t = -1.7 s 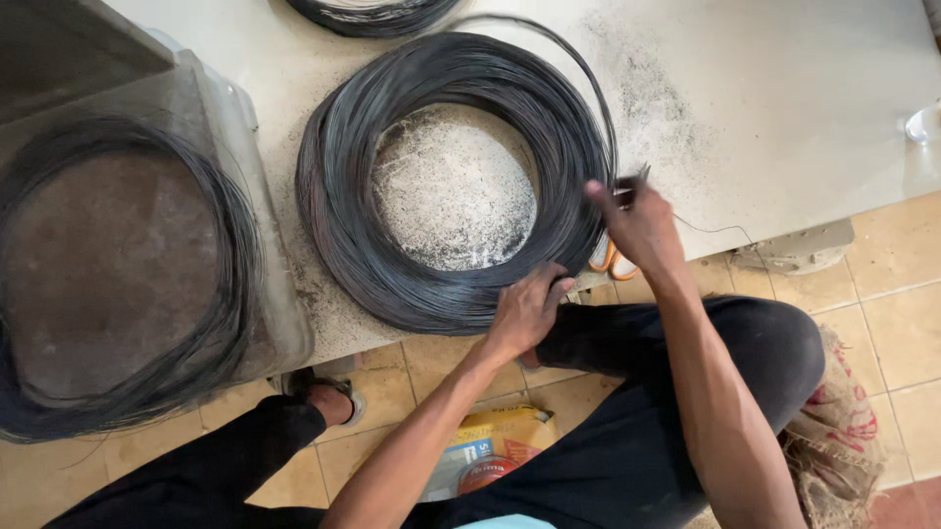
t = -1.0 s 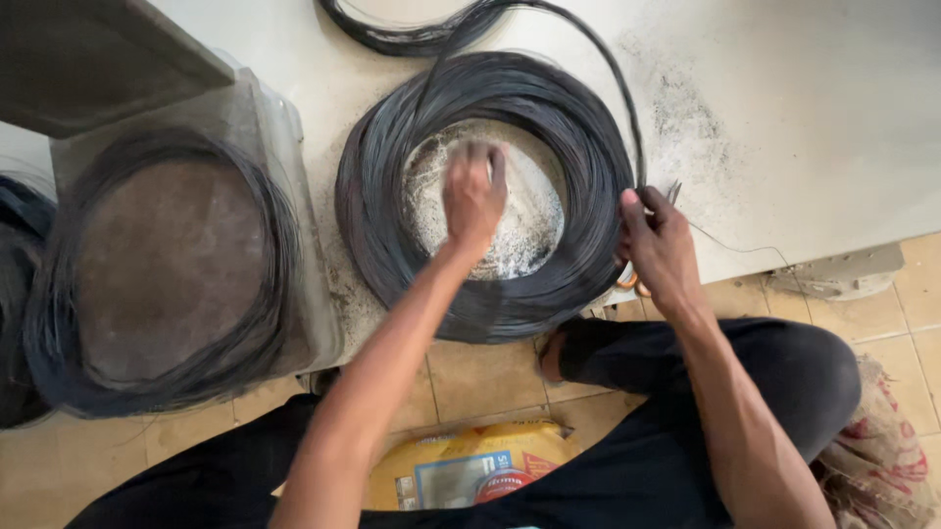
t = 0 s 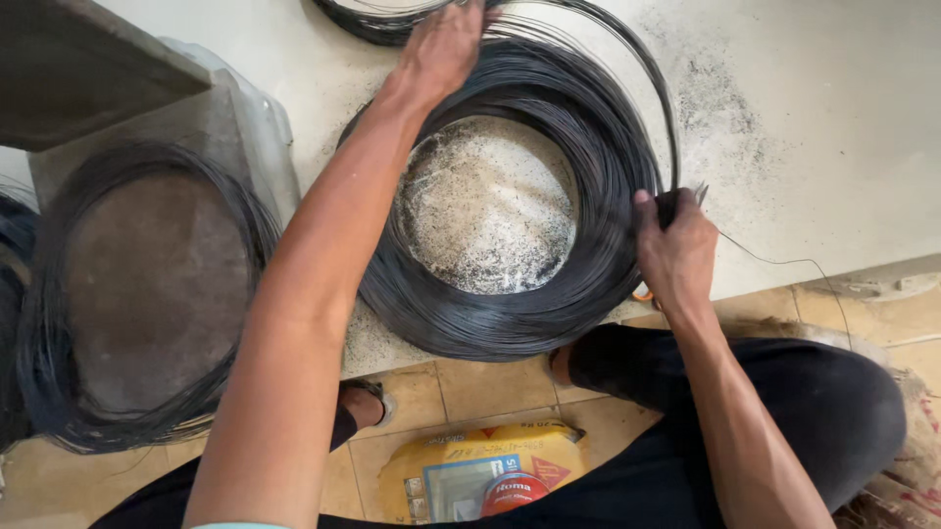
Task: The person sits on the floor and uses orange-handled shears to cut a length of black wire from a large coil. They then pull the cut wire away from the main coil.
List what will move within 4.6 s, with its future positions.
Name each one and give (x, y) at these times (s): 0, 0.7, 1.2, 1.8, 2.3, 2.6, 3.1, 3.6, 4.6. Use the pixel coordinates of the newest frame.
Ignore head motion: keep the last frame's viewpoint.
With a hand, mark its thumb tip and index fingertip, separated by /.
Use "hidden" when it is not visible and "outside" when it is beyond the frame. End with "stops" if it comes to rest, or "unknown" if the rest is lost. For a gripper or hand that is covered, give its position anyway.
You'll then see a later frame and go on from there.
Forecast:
thin looped bundle of black wire: (541, 154) (529, 164) (532, 171) (536, 170) (509, 158) (510, 162) (499, 181) (508, 180) (496, 183)
left hand: (461, 21)/outside (475, 69)/(465, 47) (456, 65)/(455, 71) (463, 80)/(470, 60) (433, 39)/(446, 53) (425, 56)/(428, 46) (445, 61)/outside (406, 292)/(393, 252) (424, 259)/(408, 238)
right hand: (643, 192)/(650, 213) (628, 164)/(646, 193) (494, 131)/(470, 83) (466, 145)/(464, 84) (453, 131)/(457, 80) (480, 188)/(452, 204) (404, 269)/(416, 278) (399, 266)/(406, 261) (400, 291)/(406, 271)

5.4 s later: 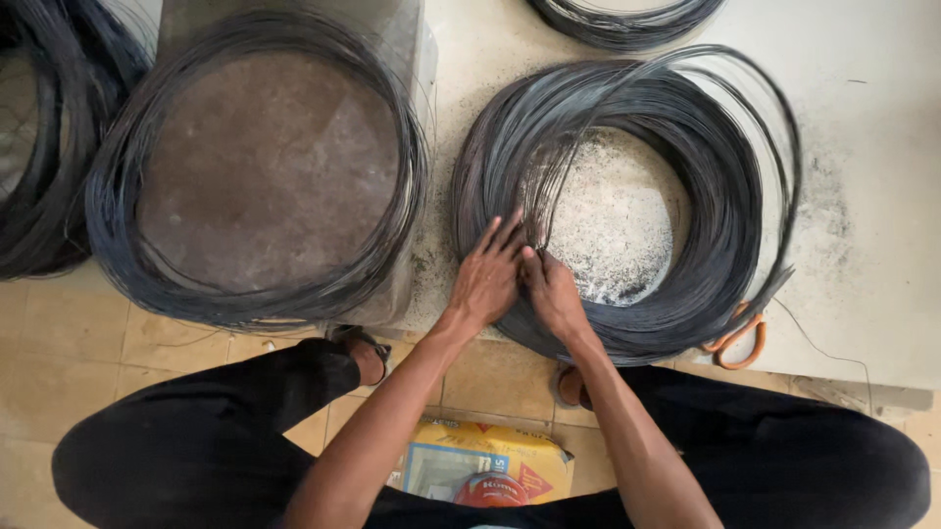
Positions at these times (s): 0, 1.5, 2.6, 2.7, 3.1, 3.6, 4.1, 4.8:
thin looped bundle of black wire: (662, 198) (653, 210) (657, 212) (664, 211) (773, 210) (718, 243) (708, 242) (704, 237)
left hand: (518, 270)/(533, 245) (540, 297)/(558, 258) (540, 285)/(548, 260) (544, 275)/(560, 244) (542, 259)/(552, 225) (619, 249)/(591, 224) (630, 247)/(610, 234) (644, 263)/(630, 256)
right hand: (523, 250)/(524, 274) (537, 273)/(535, 310) (546, 274)/(539, 297) (566, 286)/(562, 292) (631, 213)/(622, 256) (588, 284)/(577, 320) (617, 384)/(602, 393) (624, 363)/(643, 371)

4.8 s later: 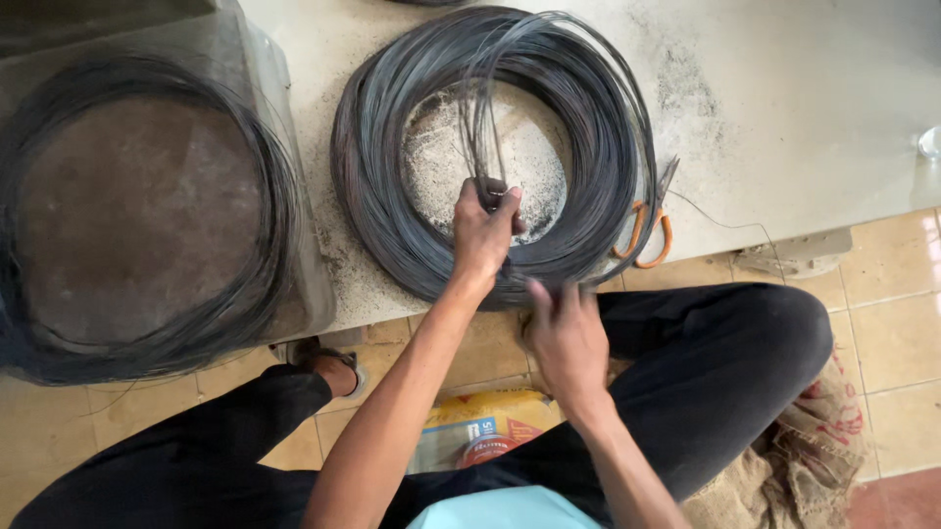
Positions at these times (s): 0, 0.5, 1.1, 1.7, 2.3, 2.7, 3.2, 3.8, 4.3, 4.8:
orange-handled shears: (651, 217) (651, 217) (651, 217) (651, 217) (651, 217) (651, 217) (658, 208) (691, 277) (601, 306) (586, 308)
thin looped bundle of black wire: (559, 151) (582, 154) (543, 97) (561, 131) (549, 161) (552, 159) (524, 155) (521, 153) (510, 158) (505, 157)
left hand: (515, 192)/(504, 190) (520, 200)/(522, 193) (415, 223)/(412, 213) (443, 227)/(428, 222) (543, 229)/(545, 212) (593, 276)/(588, 285) (575, 270)/(566, 275) (555, 273)/(568, 250) (563, 278)/(569, 269) (554, 278)/(555, 272)
right hand: (523, 288)/(549, 291) (621, 269)/(641, 270) (615, 250)/(645, 248) (593, 276)/(620, 266) (582, 276)/(605, 266) (587, 282)/(609, 267) (631, 221)/(659, 240) (676, 287)/(656, 296) (589, 296)/(582, 314) (560, 310)/(574, 337)

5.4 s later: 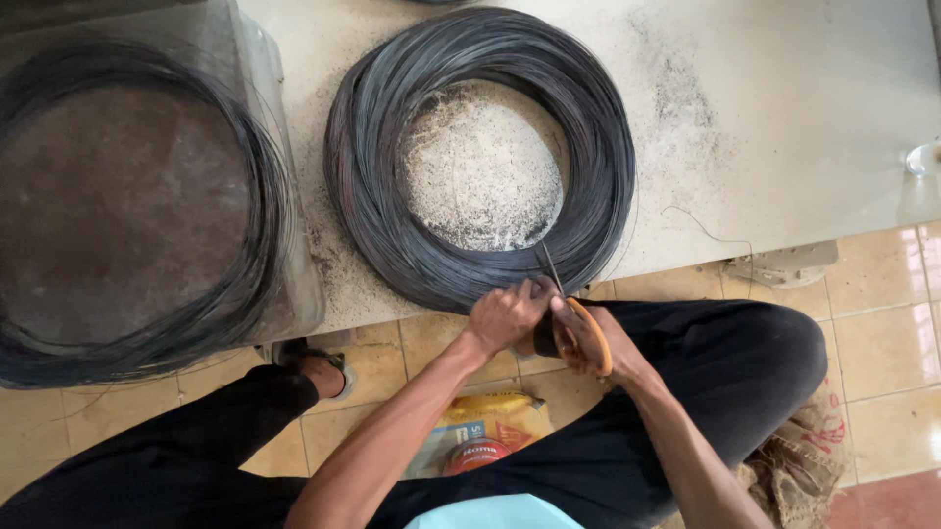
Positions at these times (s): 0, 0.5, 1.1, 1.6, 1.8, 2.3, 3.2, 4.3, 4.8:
orange-handled shears: (570, 312) (569, 314) (594, 322) (671, 203) (671, 207) (667, 215) stops
left hand: (539, 289)/(542, 285) (541, 294)/(544, 288) (526, 296)/(539, 281) (553, 311)/(549, 305) (559, 307)/(558, 293) (553, 299)/(550, 291) (562, 309)/(547, 310) (590, 308)/(570, 307) (582, 305)/(576, 302)
right hand: (547, 304)/(557, 342) (572, 305)/(543, 335) (594, 317)/(567, 326) (672, 222)/(697, 205) (656, 234)/(688, 215) (593, 272)/(584, 285) (619, 271)/(628, 279) (571, 326)/(564, 326) (652, 242)/(614, 239)

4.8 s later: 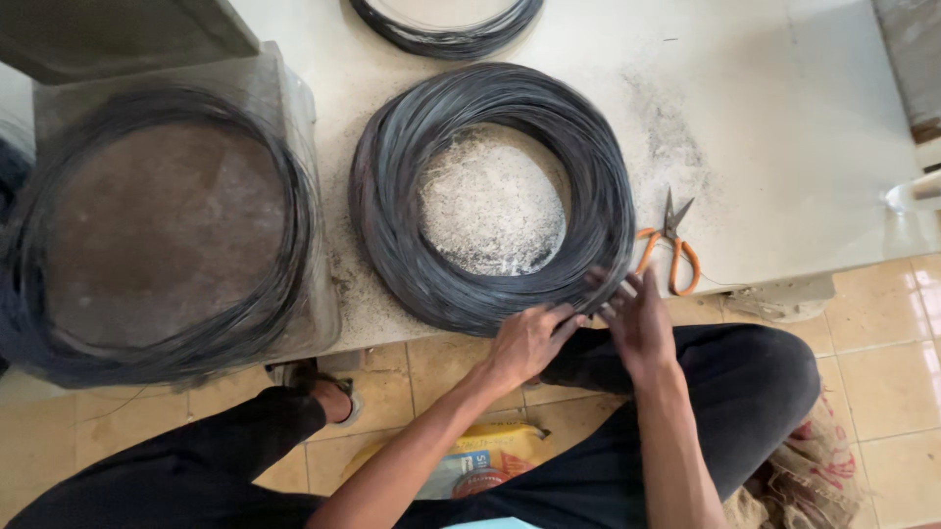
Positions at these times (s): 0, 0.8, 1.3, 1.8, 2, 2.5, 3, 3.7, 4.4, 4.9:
thin looped bundle of black wire: (507, 197) (541, 216) (552, 202) (612, 197) (644, 194) (628, 186) (593, 149) (505, 148) (509, 125) (490, 158)
left hand: (583, 321)/(578, 320) (446, 267)/(384, 232) (437, 258)/(399, 227) (463, 246)/(431, 232) (484, 233)/(476, 227) (439, 233)/(384, 212) (392, 207)/(393, 195) (321, 248)/(320, 196) (358, 205)/(332, 170) (389, 208)/(361, 178)
right hand: (647, 264)/(612, 264) (677, 253)/(657, 276) (686, 224)/(665, 257) (772, 278)/(752, 307) (827, 284)/(794, 322) (852, 335)/(798, 369) (842, 286)/(804, 318) (720, 216)/(691, 254) (684, 214)/(663, 250) (619, 212)/(611, 218)

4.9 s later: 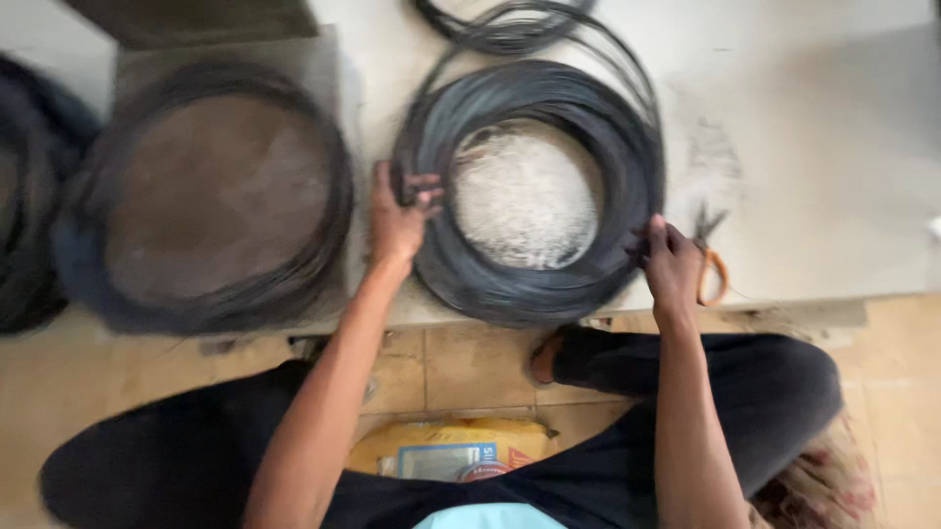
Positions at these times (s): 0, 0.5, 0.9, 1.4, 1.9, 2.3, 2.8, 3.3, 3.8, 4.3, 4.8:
orange-handled shears: (704, 257) (698, 251) (706, 242) (500, 294) (485, 275) (497, 274) (500, 271) (519, 274) (676, 241) (681, 250) (681, 250)
thin looped bundle of black wire: (529, 154) (532, 183) (533, 180) (536, 167) (531, 157) (532, 150) (552, 152) (578, 160) (536, 160) (558, 123) (293, 145)
left hand: (426, 194)/(403, 163) (437, 167)/(420, 156) (443, 182)/(431, 159) (454, 176)/(438, 158) (454, 181)/(441, 168) (470, 192)/(458, 182) (485, 206)/(465, 195) (469, 177)/(468, 176) (437, 173)/(417, 149) (412, 169)/(410, 155) (151, 185)/(105, 146)
right hand: (652, 217)/(643, 223) (665, 270)/(717, 274) (691, 253)/(682, 280) (547, 283)/(482, 316) (536, 245)/(473, 280) (546, 243)/(483, 274) (524, 234)/(479, 272) (535, 243)/(496, 284) (670, 253)/(689, 257) (656, 220)/(656, 225) (447, 215)/(452, 196)

